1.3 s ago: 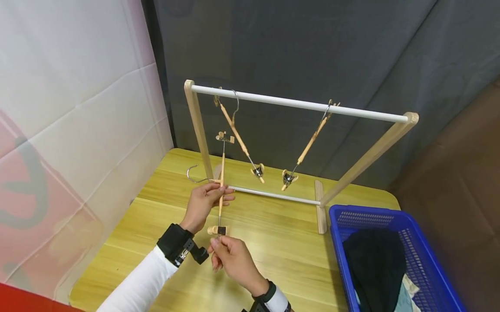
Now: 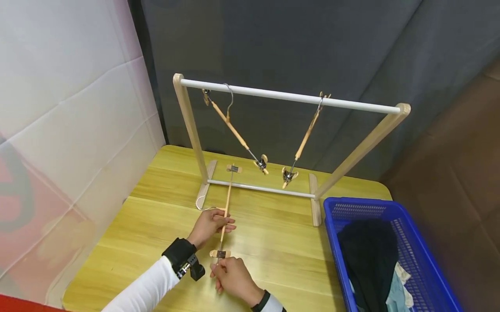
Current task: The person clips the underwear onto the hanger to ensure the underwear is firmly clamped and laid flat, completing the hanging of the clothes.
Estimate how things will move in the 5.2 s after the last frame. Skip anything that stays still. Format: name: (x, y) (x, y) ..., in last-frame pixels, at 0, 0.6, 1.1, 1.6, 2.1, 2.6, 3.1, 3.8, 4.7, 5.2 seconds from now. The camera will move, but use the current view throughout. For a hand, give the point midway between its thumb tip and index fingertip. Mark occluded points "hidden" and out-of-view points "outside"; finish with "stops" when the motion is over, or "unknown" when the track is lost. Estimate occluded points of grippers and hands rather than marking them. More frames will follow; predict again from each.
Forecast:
wooden clip hanger: (227, 210) (221, 220) (221, 223) (215, 223) (215, 223) (210, 219) stops
left hand: (235, 217) (229, 228) (223, 236) (217, 237) (216, 237) (237, 233) (271, 238) (281, 254) (282, 262) (286, 266)
right hand: (216, 272) (216, 281) (216, 287) (208, 288) (214, 285) (259, 259) (302, 254) (366, 255) (365, 269) unknown

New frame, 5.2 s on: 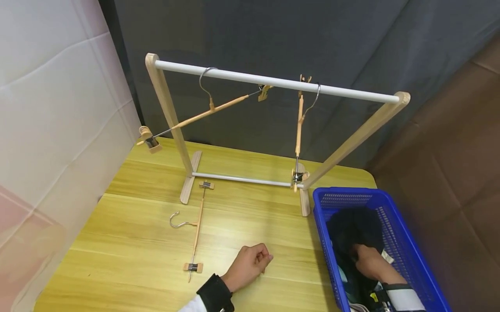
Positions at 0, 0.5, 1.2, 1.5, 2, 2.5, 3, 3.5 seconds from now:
black underwear: hidden hidden (339, 242) (338, 240) (324, 233) (301, 248) (294, 235) hidden
left hand: (277, 261) (305, 260) (334, 233) (332, 238) (295, 212) (261, 191) (243, 179) unknown

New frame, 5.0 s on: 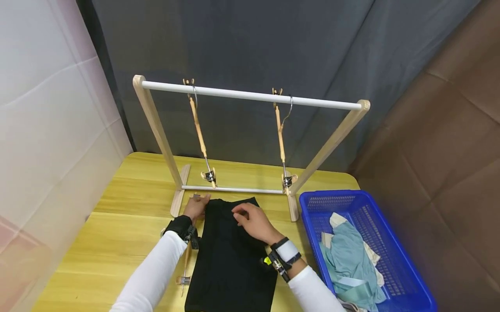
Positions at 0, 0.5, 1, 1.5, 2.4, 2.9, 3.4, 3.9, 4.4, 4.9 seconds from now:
wooden clip hanger: (189, 241) (187, 242) (189, 238) (189, 238) (188, 248) (189, 250) stops
black underwear: (232, 258) (226, 257) (222, 253) stops
left hand: (214, 198) (215, 201) (205, 198) (200, 194) (203, 207) (203, 206) (203, 205) (205, 205) stops
right hand: (238, 215) (220, 200) (221, 205) (223, 204) (221, 208) stops

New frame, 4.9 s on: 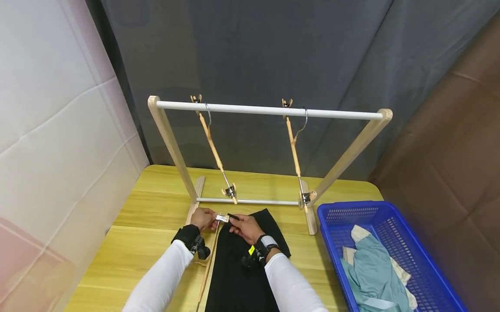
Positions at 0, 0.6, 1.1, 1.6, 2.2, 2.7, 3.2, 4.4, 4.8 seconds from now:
black underwear: (239, 270) (241, 267) (245, 265) (245, 267) (245, 267) (254, 264) stops
left hand: (222, 217) (227, 217) (221, 214) (212, 218) (200, 301) unknown
right hand: (235, 218) (238, 219) (241, 219) (250, 248) (259, 259) outside outside outside outside

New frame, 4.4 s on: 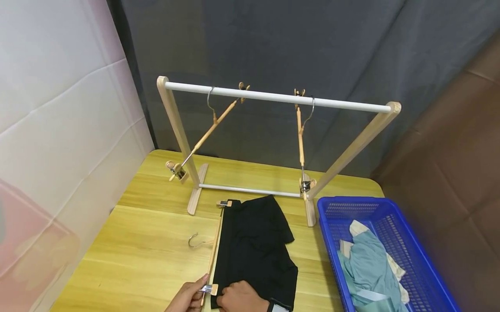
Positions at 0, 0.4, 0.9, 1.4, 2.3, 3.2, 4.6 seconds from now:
right hand: (227, 310) (228, 310) (230, 307) (236, 297) (228, 295) (230, 294) (219, 296)

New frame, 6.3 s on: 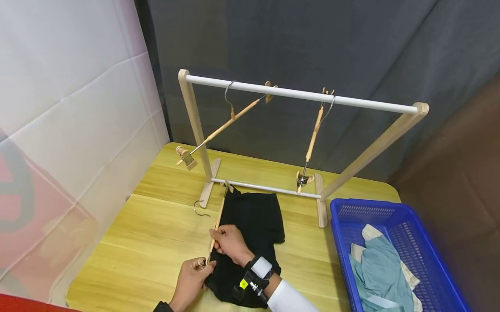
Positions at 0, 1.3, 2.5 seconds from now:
wooden clip hanger: (217, 224) (206, 185) hidden
black underwear: (249, 238) (219, 184) hidden
left hand: (215, 270) (196, 248) unknown
right hand: (218, 237) (207, 195) unknown

